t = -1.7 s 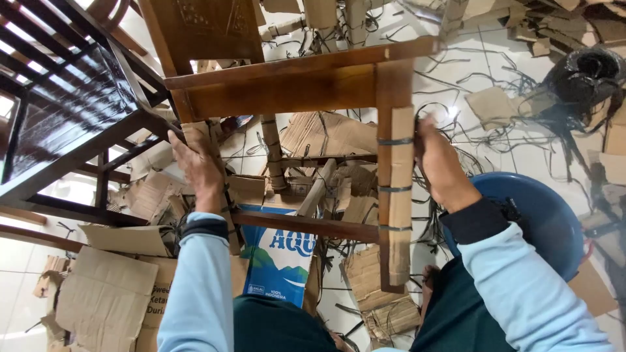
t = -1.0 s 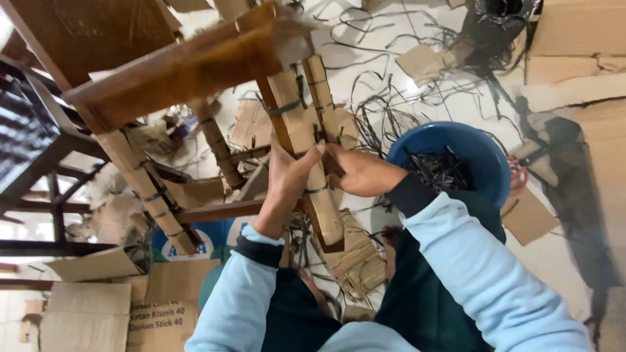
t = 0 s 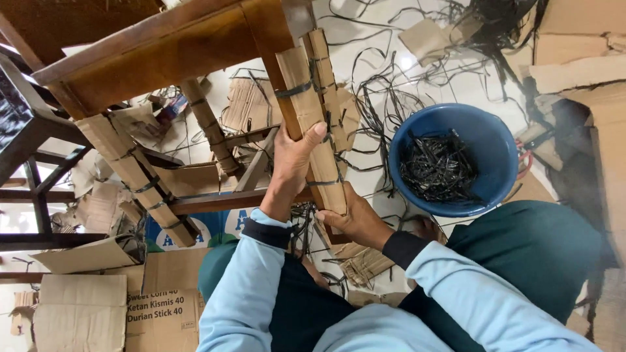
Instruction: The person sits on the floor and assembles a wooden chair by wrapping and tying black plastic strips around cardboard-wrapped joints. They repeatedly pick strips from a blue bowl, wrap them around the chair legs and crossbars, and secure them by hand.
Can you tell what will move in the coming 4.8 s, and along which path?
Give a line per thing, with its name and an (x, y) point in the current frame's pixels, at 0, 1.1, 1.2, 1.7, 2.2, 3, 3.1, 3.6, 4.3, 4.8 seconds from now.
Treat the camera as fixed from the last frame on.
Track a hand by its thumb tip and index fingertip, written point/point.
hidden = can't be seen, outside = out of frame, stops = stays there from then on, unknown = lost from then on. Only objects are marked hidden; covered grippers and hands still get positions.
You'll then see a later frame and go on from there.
brown wooden chair: (176, 57) (187, 54) (189, 59) (190, 45) (180, 53) (172, 57) stops
black plastic strip: hidden hidden hidden hidden (424, 145) (355, 102) (337, 105) (320, 106) (317, 117) (302, 130)
left hand: (325, 123)/(307, 107) (327, 154)/(304, 130) (327, 152)/(307, 129) (330, 154)/(312, 136) (324, 152)/(310, 133) (283, 126)/(297, 123) (288, 118)/(302, 120) (280, 98)/(292, 110) (296, 112)/(298, 113) (315, 130)/(313, 115)
right hand: (313, 213)/(327, 191) (369, 185)/(354, 196) (380, 168)/(375, 174) (413, 165)/(417, 163) (428, 143)/(427, 148) (365, 89)/(361, 95) (344, 93)/(340, 97) (312, 107)/(312, 112) (321, 115)/(329, 122) (302, 127)/(308, 123)

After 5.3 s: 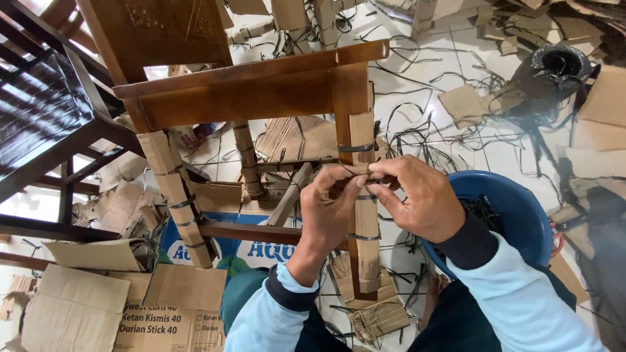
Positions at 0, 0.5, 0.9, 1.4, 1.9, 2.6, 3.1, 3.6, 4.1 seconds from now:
black plastic strip: (362, 175) (351, 171) (357, 175) (363, 179) (370, 172) (368, 176) (369, 174) (378, 173) (372, 173)
left hand: (362, 174)/(357, 169) (353, 182)/(330, 147) (351, 183)/(342, 165) (357, 182)/(356, 183) (362, 181)/(361, 183) (360, 184)/(360, 187) (351, 182)/(351, 184) (356, 174)/(355, 178) (350, 174)/(350, 182)
right hand: (371, 185)/(373, 172) (367, 179)/(358, 174) (371, 176)/(367, 177) (373, 170)/(368, 176) (389, 162)/(388, 163) (388, 176)/(389, 176) (390, 172)/(386, 184) (394, 173)/(392, 178) (384, 178)/(384, 191)

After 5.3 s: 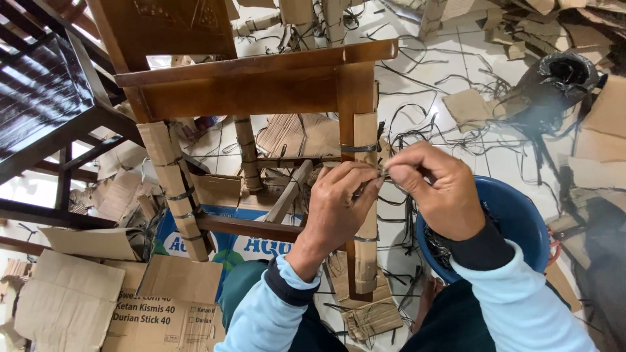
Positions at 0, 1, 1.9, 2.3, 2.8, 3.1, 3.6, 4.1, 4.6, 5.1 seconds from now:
blue plastic bowl: (485, 231) (485, 231) (485, 231) (485, 231) (485, 231) (485, 231) (485, 231) (485, 231) (485, 231) (463, 222)
black plastic strip: (380, 171) (372, 171) (371, 178) stops
left hand: (380, 179)/(380, 176) (366, 172)/(355, 153) (365, 184)/(365, 169) (361, 188)/(363, 185) (368, 187)/(367, 183) (368, 185)/(370, 184) (356, 188)/(359, 191) (353, 191)/(354, 191) (332, 183)/(330, 178) (328, 183)/(320, 174)
right hand: (392, 165)/(386, 168) (379, 176)/(375, 168) (380, 180)/(377, 182) (379, 175)/(375, 181) (381, 174)/(377, 180) (378, 175)/(375, 178) (385, 165)/(385, 172) (386, 160)/(387, 169) (423, 204)/(434, 203) (410, 244)/(414, 239)

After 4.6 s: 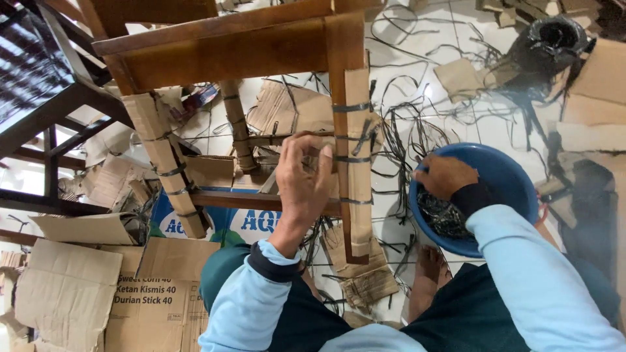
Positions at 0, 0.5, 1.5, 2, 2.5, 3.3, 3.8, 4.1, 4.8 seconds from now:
blue plastic bowl: (473, 199) (455, 189) (421, 170) (424, 176) stops
black plastic strip: hidden hidden hidden hidden hidden hidden (423, 111) (426, 112) (364, 162)
right hand: (415, 171)/(426, 171) (403, 214)/(407, 210) (404, 144)/(408, 133) (407, 150)/(408, 143) (419, 174)/(417, 170) (406, 181)/(409, 179) (435, 117)/(439, 132) (438, 123)/(434, 124) (373, 163)/(373, 169)

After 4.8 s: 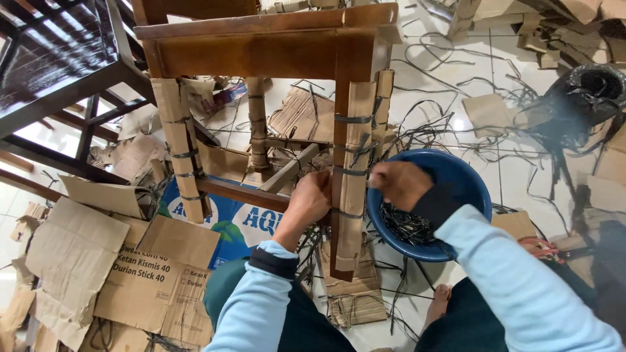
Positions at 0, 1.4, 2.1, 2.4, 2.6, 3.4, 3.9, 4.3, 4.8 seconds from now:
black plastic strip: (366, 176) (348, 246) (352, 260) (353, 259) (349, 260) (351, 256) (350, 253) (335, 245) (334, 247)
left hand: (333, 177)/(335, 178) (312, 234)/(323, 234) (332, 243)/(330, 258) (350, 256)/(353, 255) (352, 259)/(355, 255) (344, 253)/(340, 257) (339, 247)/(339, 243) (335, 243)/(331, 228) (332, 260)/(328, 231)
right hand: (374, 179)/(373, 185) (355, 240)/(358, 237) (361, 256)/(366, 259) (354, 263)/(354, 266) (350, 264)/(352, 264) (360, 255)/(358, 252) (364, 256)/(367, 257) (339, 256)/(336, 246) (345, 249)/(351, 246)

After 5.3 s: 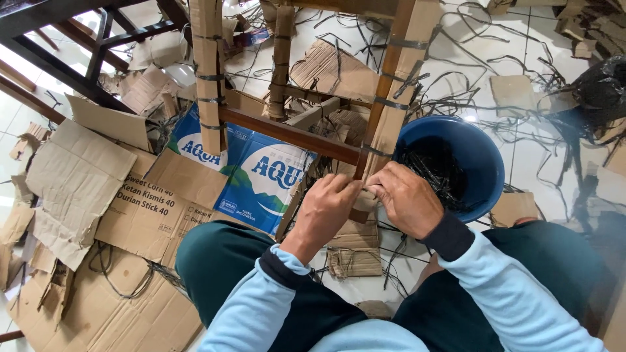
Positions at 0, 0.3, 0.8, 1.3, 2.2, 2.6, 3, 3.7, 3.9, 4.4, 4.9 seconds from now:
black plastic strip: (364, 188) (362, 187) (372, 189) (356, 198) (366, 197) (368, 196) (384, 189) (381, 194) (382, 188) (376, 187) (375, 189)
left hand: (355, 191)/(357, 189) (350, 191)/(346, 192) (361, 190)/(354, 191) (355, 190)/(352, 192) (351, 189)/(350, 192) (356, 194)/(356, 196) (365, 185)/(364, 192) (377, 194)/(379, 189) (375, 192)/(375, 189) (373, 192)/(369, 190) (372, 183)/(372, 179)
right hand: (367, 188)/(370, 187) (372, 188)/(375, 189) (392, 187)/(399, 191) (360, 209)/(357, 217) (381, 220)/(369, 219) (379, 214)/(364, 215) (409, 194)/(400, 197) (387, 198)/(390, 207) (396, 170)/(384, 174) (381, 185)/(377, 185) (379, 185)/(377, 187)

